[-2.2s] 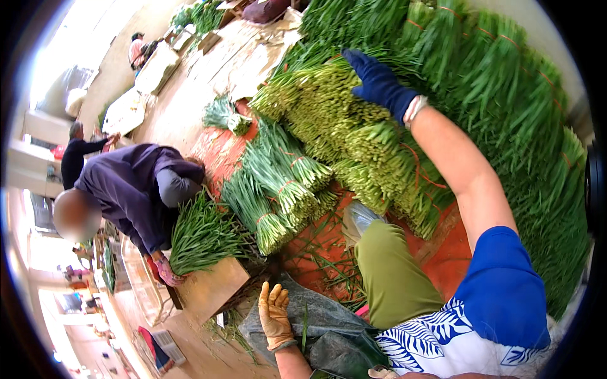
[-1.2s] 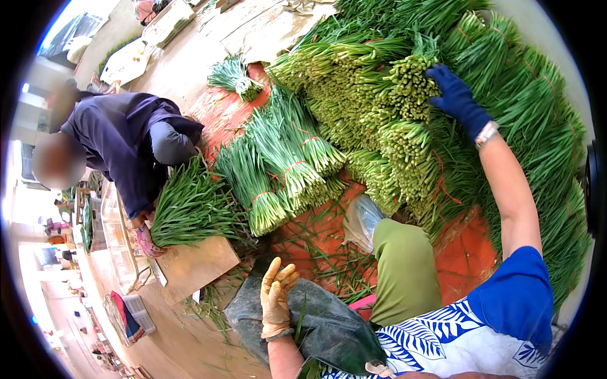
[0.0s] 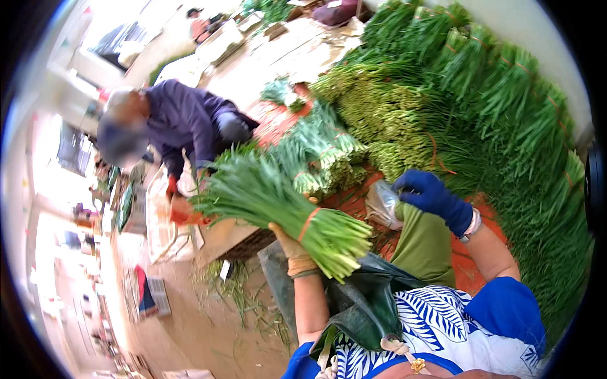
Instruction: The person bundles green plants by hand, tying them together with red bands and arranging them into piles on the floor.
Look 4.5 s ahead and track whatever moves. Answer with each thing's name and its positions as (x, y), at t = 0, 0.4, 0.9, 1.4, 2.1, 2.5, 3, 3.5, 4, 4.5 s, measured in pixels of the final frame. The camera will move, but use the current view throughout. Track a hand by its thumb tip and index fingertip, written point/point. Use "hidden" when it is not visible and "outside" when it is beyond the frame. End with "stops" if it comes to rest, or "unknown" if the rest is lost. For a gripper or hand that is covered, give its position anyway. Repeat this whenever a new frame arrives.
bundle of green chives tied with a red band: (280, 207) (293, 198) (303, 179) (344, 193) (329, 197) (328, 194) (322, 196) (309, 197) (306, 205) (302, 209)
left hand: (268, 225)/(298, 197) (313, 222)/(323, 216) (326, 211)/(333, 203) (330, 215)/(339, 207) (337, 214)/(334, 207) (337, 215)/(335, 207) (321, 217)/(326, 208) (307, 218)/(317, 206) (303, 215)/(313, 204) (295, 219)/(304, 209)
right hand: (401, 200)/(395, 188) (301, 219)/(310, 172) (325, 205)/(339, 163) (367, 191)/(370, 179) (331, 178)/(315, 173) (342, 190)/(328, 186) (342, 167)/(337, 171) (331, 177)/(327, 163) (347, 220)/(345, 196) (356, 248)/(362, 236)

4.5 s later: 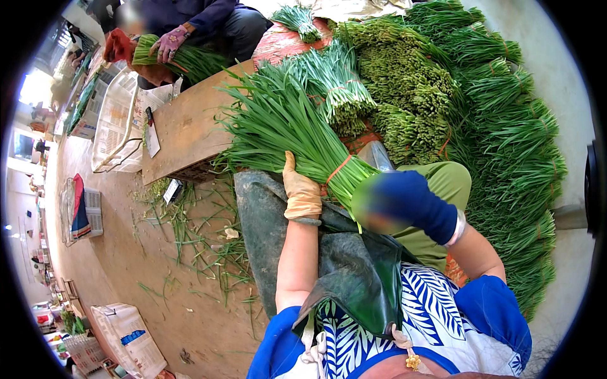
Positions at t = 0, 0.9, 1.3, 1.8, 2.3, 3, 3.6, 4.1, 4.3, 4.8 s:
bundle of green chives tied with a red band: (299, 140) (200, 197) (207, 212) (210, 207) (207, 206) (207, 213) (218, 207) (228, 202) (228, 210) (228, 218)
left hand: (287, 149)/(300, 141) (203, 203)/(211, 186) (225, 227)/(188, 226) (294, 222)/(287, 211) (301, 223)/(297, 214) (320, 251)/(318, 231) (285, 219)/(287, 195) (302, 214)/(293, 189) (313, 226)/(280, 191) (225, 263)/(208, 250)
right hand: (367, 207)/(375, 195) (308, 240)/(323, 228) (285, 223)/(293, 211) (286, 202)/(294, 204) (291, 196)/(305, 199) (303, 215)/(307, 207) (310, 238)/(314, 226) (318, 252)/(320, 248) (325, 240)/(326, 228) (309, 234)/(293, 213)

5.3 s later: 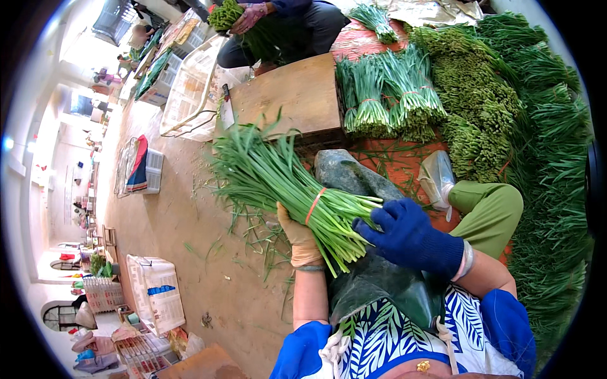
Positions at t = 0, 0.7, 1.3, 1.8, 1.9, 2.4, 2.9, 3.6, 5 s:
bundle of green chives tied with a red band: (292, 189) (306, 152) (304, 163) (302, 161) (300, 161) (288, 178) (292, 169) (303, 168) (304, 163)
left hand: (277, 201)/(295, 183) (313, 180)/(330, 155) (297, 180)/(315, 154) (309, 181)/(324, 158) (307, 182)/(324, 158) (273, 189)/(291, 165) (285, 175)/(306, 155) (290, 170)/(309, 152) (287, 170)/(311, 150)
right hand: (375, 244)/(362, 225) (398, 200)/(398, 200) (451, 175)/(447, 173) (381, 198)/(389, 194) (387, 207)/(393, 205) (476, 219)/(479, 213) (388, 195)/(375, 182) (402, 194)/(396, 182) (399, 186)/(394, 162)

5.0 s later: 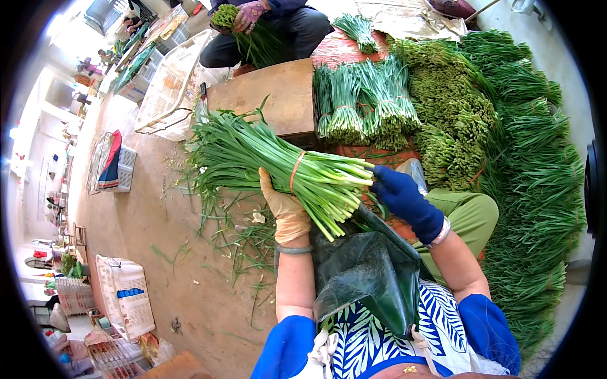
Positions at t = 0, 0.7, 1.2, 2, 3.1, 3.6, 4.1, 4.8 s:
bundle of green chives tied with a red band: (277, 163) (396, 116) (360, 151) (334, 154) (324, 149) (315, 142) (320, 144) (322, 143)
left hand: (260, 170)/(284, 151) (330, 136)/(342, 115) (330, 151)/(382, 139) (304, 153)/(346, 134) (302, 153)/(335, 138) (324, 146)/(343, 138) (315, 146)/(330, 137) (325, 144)/(341, 137)
right hand: (372, 190)/(367, 166) (407, 173)/(399, 136) (409, 186)/(402, 168) (418, 227)/(419, 207) (462, 195)/(466, 169) (368, 190)/(366, 182) (405, 256)/(404, 245) (374, 199)/(381, 198)

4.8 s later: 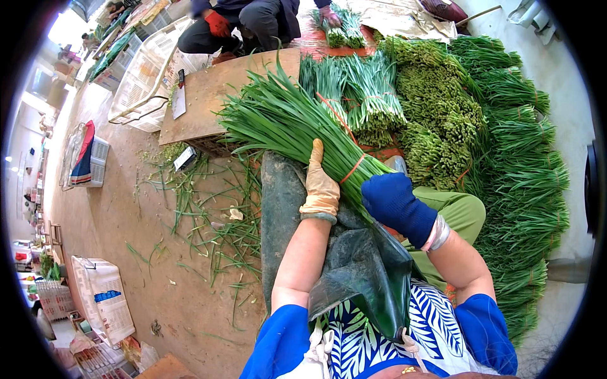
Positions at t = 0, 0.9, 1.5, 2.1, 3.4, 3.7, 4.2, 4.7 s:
bundle of green chives tied with a red band: (313, 137) (315, 136) (317, 138) (312, 139) (308, 135) (312, 133) (310, 137) (309, 122)
left hand: (317, 138)/(333, 131) (321, 139)/(333, 131) (313, 139)/(329, 130) (302, 143)/(324, 132) (292, 149)/(317, 135) (294, 147)/(320, 135) (295, 151)/(320, 135) (324, 155)/(326, 142)
right hand: (366, 198)/(373, 197) (376, 191)/(386, 181) (384, 228)/(391, 220) (484, 317)/(473, 297) unknown

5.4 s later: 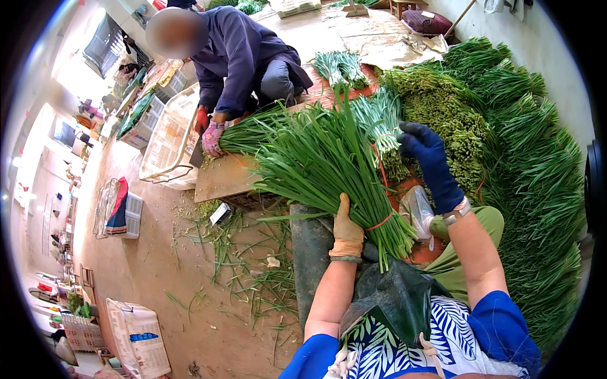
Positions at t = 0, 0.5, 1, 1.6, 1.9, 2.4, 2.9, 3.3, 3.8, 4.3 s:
bundle of green chives tied with a red band: (340, 180) (347, 178) (354, 175) (369, 173) (376, 170) (363, 184) (365, 188) (362, 182) stops
left hand: (342, 196)/(353, 187) (351, 196)/(362, 189) (362, 200)/(363, 191) (376, 208)/(376, 197) (379, 207)/(382, 196) (354, 203)/(368, 195) (362, 204)/(370, 196) (361, 203)/(365, 196) stops
right hand: (402, 139)/(400, 130) (364, 143)/(341, 142) (366, 137)/(360, 115) (365, 85)/(342, 77) (354, 45)/(349, 45) (390, 156)/(387, 129) (350, 156)/(345, 123) (382, 155)/(383, 119) (352, 136)/(348, 111) (356, 127)/(355, 122)

